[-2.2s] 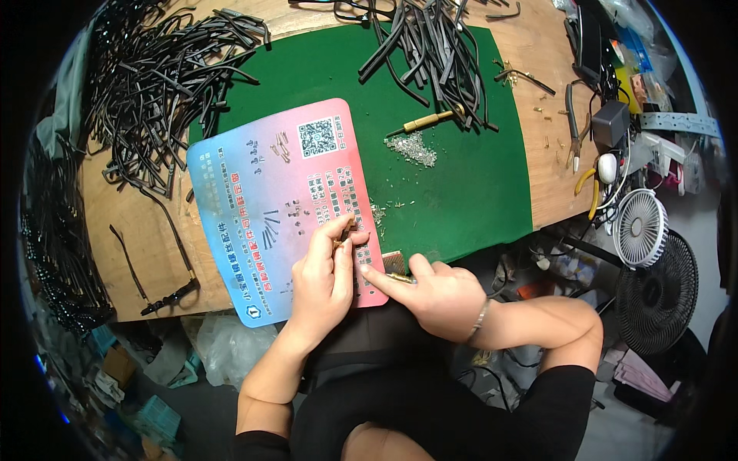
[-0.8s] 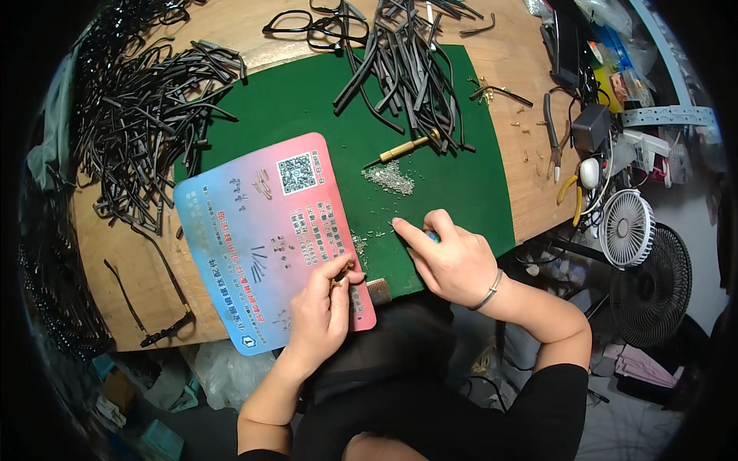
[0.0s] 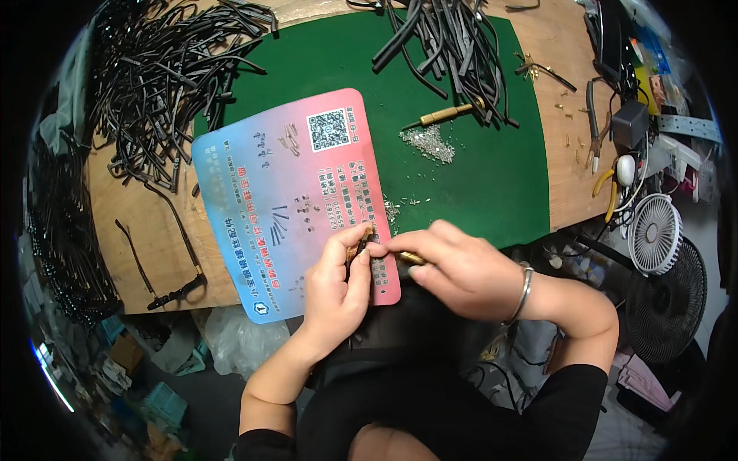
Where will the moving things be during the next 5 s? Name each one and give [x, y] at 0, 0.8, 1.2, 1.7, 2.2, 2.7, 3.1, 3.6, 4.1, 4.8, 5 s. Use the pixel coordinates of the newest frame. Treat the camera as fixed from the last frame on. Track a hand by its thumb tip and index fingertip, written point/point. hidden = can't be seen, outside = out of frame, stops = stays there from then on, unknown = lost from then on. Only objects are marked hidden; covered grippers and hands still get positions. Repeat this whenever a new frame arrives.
green electric screwdriver with brass tip: [417, 260] [406, 266] [414, 272] [454, 217] [380, 13] [462, 70] [414, 273] [438, 235] [468, 215] [454, 220] [440, 246]
black eyeglass frame front: outside outside outside outside outside [356, 122] [377, 266] [376, 270] [360, 288] [376, 297] [371, 300]
black eyeglass temple arm: [360, 244] [363, 245] [358, 244] [351, 225] [400, 267] [291, 223] [252, 238] [283, 251] [307, 271] [322, 277] [303, 214]
black eyeglass temple arm: [349, 256] hidden hidden hidden [335, 329] [336, 293] [318, 299] [342, 294] [343, 304] [352, 309] [335, 306]
left hand: [362, 251]/[365, 225] [361, 253]/[362, 225] [357, 249]/[360, 220] [353, 238]/[353, 201] [328, 288]/[345, 218] [320, 227]/[321, 225] [323, 223]/[320, 215] [338, 220]/[337, 214] [348, 231]/[351, 223] [361, 239]/[368, 228] [360, 229]/[365, 222]
right hand: [419, 265]/[398, 239] [395, 261]/[375, 241] [385, 250]/[370, 242] [440, 237]/[439, 202] [390, 28]/[398, 27] [433, 93]/[444, 89] [398, 284]/[403, 270] [417, 247]/[426, 227] [453, 233]/[440, 204] [447, 235]/[420, 210] [425, 264]/[399, 241]

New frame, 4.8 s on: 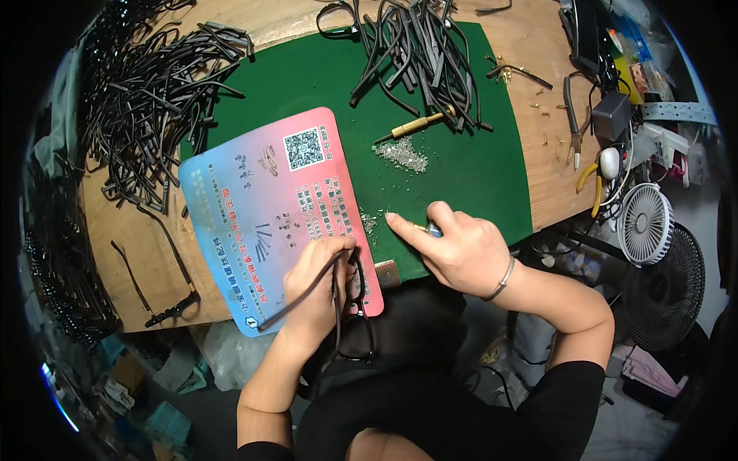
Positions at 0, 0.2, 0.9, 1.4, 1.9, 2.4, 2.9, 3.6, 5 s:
green electric screwdriver with brass tip: [434, 229] [420, 255] [405, 246] [402, 240] [392, 242] [415, 240] [437, 225] [436, 229] [389, 267]
black eyeglass frame front: [360, 308] [356, 311] [356, 310] [357, 307] [356, 306] [335, 246] [331, 239] [329, 229] [333, 227]
black eyeglass temple arm: [307, 290] [286, 231] [288, 235] [296, 243] [291, 237] [250, 207] [257, 181] [265, 179] [256, 167]
black eyeglass temple arm: [338, 320] [321, 317] [331, 317] [339, 320] [339, 323] [320, 262] [274, 304] [358, 314] [327, 343]
left hand: [343, 253]/[349, 242] [342, 242]/[346, 236] [344, 240]/[347, 237] [341, 240]/[345, 235] [341, 240]/[344, 234] [304, 193]/[302, 181] [316, 278]/[319, 262] [355, 295]/[357, 287] [354, 290]/[344, 294]
right hand: [427, 245]/[399, 221] [406, 274]/[379, 253] [395, 270]/[367, 248] [392, 260]/[362, 235] [385, 261]/[361, 232] [399, 270]/[386, 233] [425, 240]/[405, 215] [425, 242]/[404, 215] [393, 287]/[363, 274]

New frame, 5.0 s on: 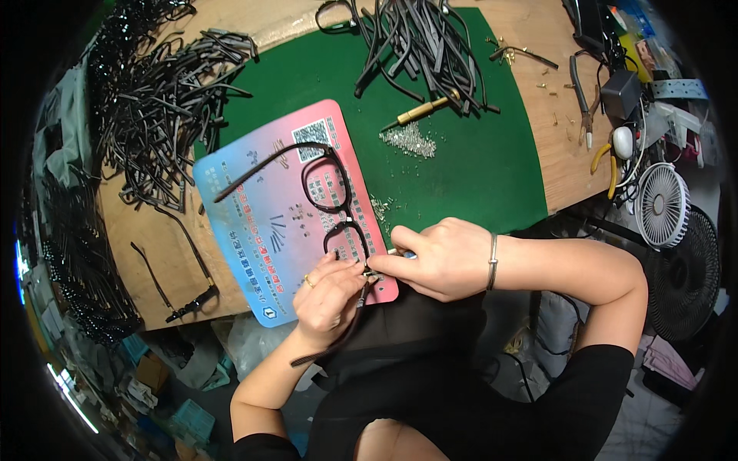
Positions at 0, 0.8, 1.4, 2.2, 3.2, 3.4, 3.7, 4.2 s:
green electric screwdriver with brass tip: [404, 254] [418, 244] [429, 239] [433, 235] [488, 242] [451, 245] [447, 250] [430, 251]
black eyeglass frame front: [346, 216] [305, 265] [184, 313] [196, 298] stops
black eyeglass temple arm: [268, 160] [229, 191] [178, 240] [196, 238] stops
black eyeglass temple arm: [344, 332] [271, 250] [143, 282] hidden [150, 268] stops
black eyeglass temple arm: hidden hidden hidden hidden [401, 266] [409, 275] [404, 276] [400, 285]
left hand: [371, 279]/[360, 282] [381, 303]/[362, 290] [216, 279]/[208, 283] [151, 171]/[144, 166] [384, 283]/[394, 260] [406, 287]/[413, 260] [403, 287]/[411, 261] [398, 292]/[411, 263]
right hand: [409, 274]/[378, 262] [420, 258]/[399, 226] [431, 253]/[414, 230] [428, 248]/[420, 226] [456, 242]/[453, 227] [408, 254]/[408, 246] [402, 253]/[409, 248] [399, 270]/[404, 257]

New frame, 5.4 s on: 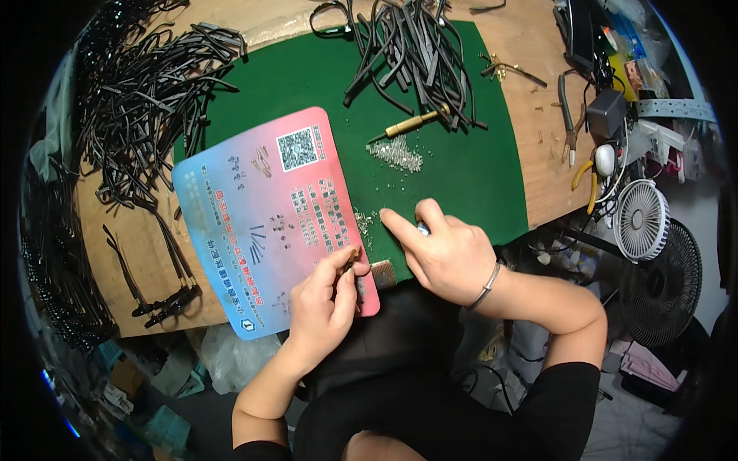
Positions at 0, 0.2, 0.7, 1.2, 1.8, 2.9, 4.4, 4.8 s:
green electric screwdriver with brass tip: [423, 229] [422, 230] [382, 276] [384, 271] [404, 260] [546, 133] [415, 265] [437, 210]
black eyeglass temple arm: [349, 263] [344, 265] [348, 262] [344, 261] [326, 240] [268, 256] hidden hidden
black eyeglass temple arm: hidden hidden hidden hidden hidden [306, 191] [380, 299] [353, 265]
left hand: [347, 270]/[352, 247] [345, 270]/[350, 247] [349, 268]/[348, 245] [347, 265]/[347, 244] [330, 250]/[333, 224] [291, 273]/[278, 221] [382, 303]/[398, 278] [345, 271]/[353, 245]
right hand: [414, 248]/[391, 214] [409, 254]/[387, 226] [385, 290]/[368, 265] [371, 274]/[358, 263] [404, 275]/[393, 239] [540, 139]/[547, 140] [386, 295]/[395, 265] [435, 225]/[428, 195]

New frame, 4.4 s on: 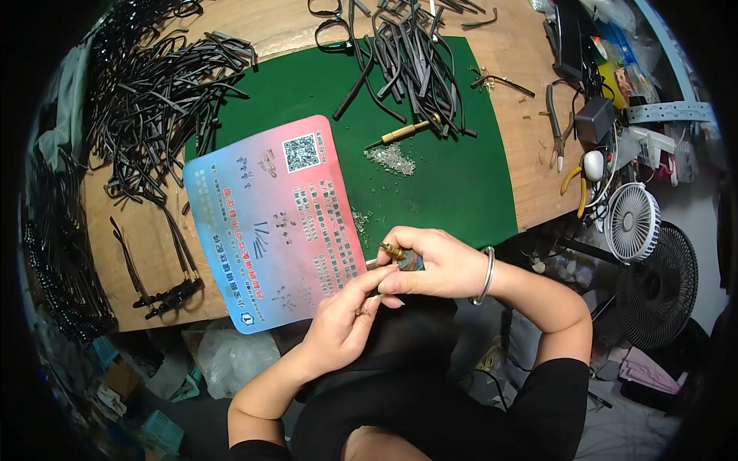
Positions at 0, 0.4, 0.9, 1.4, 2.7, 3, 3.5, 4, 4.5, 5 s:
green electric screwdriver with brass tip: [408, 260] [428, 210] [435, 202] [389, 253] [375, 264] [404, 250] [412, 212] [354, 16] [405, 288] [425, 268]
black eyeglass frame front: [331, 20] [331, 20] [331, 20] [331, 20] [331, 20] [331, 20] [331, 20] [340, 25] [364, 283] [362, 288]
black eyeglass temple arm: hidden hidden [333, 274] [329, 268] [333, 274] [304, 295] [297, 312] [283, 310] [324, 293] [344, 291]
black eyeglass temple arm: [375, 293] [350, 262] [346, 255] [341, 253] [342, 251] [325, 245] [313, 302] [297, 287] [256, 261] [262, 270]
left hand: [377, 297]/[391, 273] [342, 268]/[350, 244] [344, 272]/[350, 244] [338, 267]/[343, 242] [339, 261]/[342, 237] [329, 249]/[336, 230] [314, 249]/[317, 219] [321, 272]/[322, 261] [300, 245]/[295, 240] [316, 240]/[313, 237]
right hand: [380, 287]/[390, 262] [427, 224]/[420, 196] [424, 220]/[406, 187] [397, 261]/[379, 237] [362, 268]/[355, 252] [396, 263]/[384, 235] [396, 221]/[392, 204] [360, 29]/[364, 25] [393, 294]/[393, 278] [402, 287]/[402, 260]

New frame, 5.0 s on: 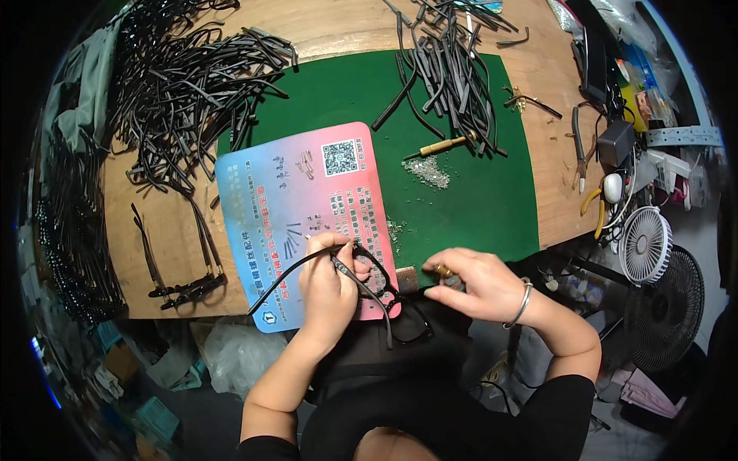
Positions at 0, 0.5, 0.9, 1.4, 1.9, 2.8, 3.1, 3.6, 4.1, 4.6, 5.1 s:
green electric screwdriver with brass tip: [452, 278] [457, 253] [442, 235] [443, 238] [414, 254] [415, 249] [402, 240] [398, 250] [460, 238] [441, 234] [443, 275]
black eyeglass frame front: [392, 294] [373, 306] [374, 306] [373, 307] [370, 308] [370, 307] [372, 307] [375, 305] [362, 248] [360, 246] [358, 234]
black eyeglass temple arm: [371, 295] [374, 302] [373, 305] [377, 310] [372, 312] [379, 309] [379, 306] [378, 305] [305, 260] [363, 371] [330, 351]
black eyeglass temple arm: [291, 269] [320, 280] [320, 285] [321, 283] [307, 272] [313, 267] [316, 255] [313, 259] [302, 188] [313, 202] [287, 163]
left hand: [348, 243]/[345, 240] [345, 258]/[355, 245] [339, 262]/[357, 244] [351, 264]/[365, 245] [347, 260]/[362, 242] [354, 252]/[364, 241] [352, 250]/[360, 238] [352, 252]/[361, 239] [323, 228]/[320, 186] [374, 320]/[373, 312] [375, 298]/[369, 293]
right hand: [429, 295]/[430, 269] [448, 269]/[441, 244] [433, 254]/[415, 224] [430, 259]/[406, 232] [402, 278]/[378, 253] [409, 272]/[383, 251] [405, 265]/[383, 236] [404, 265]/[393, 239] [440, 258]/[426, 231] [430, 248]/[412, 223] [425, 299]/[404, 277]

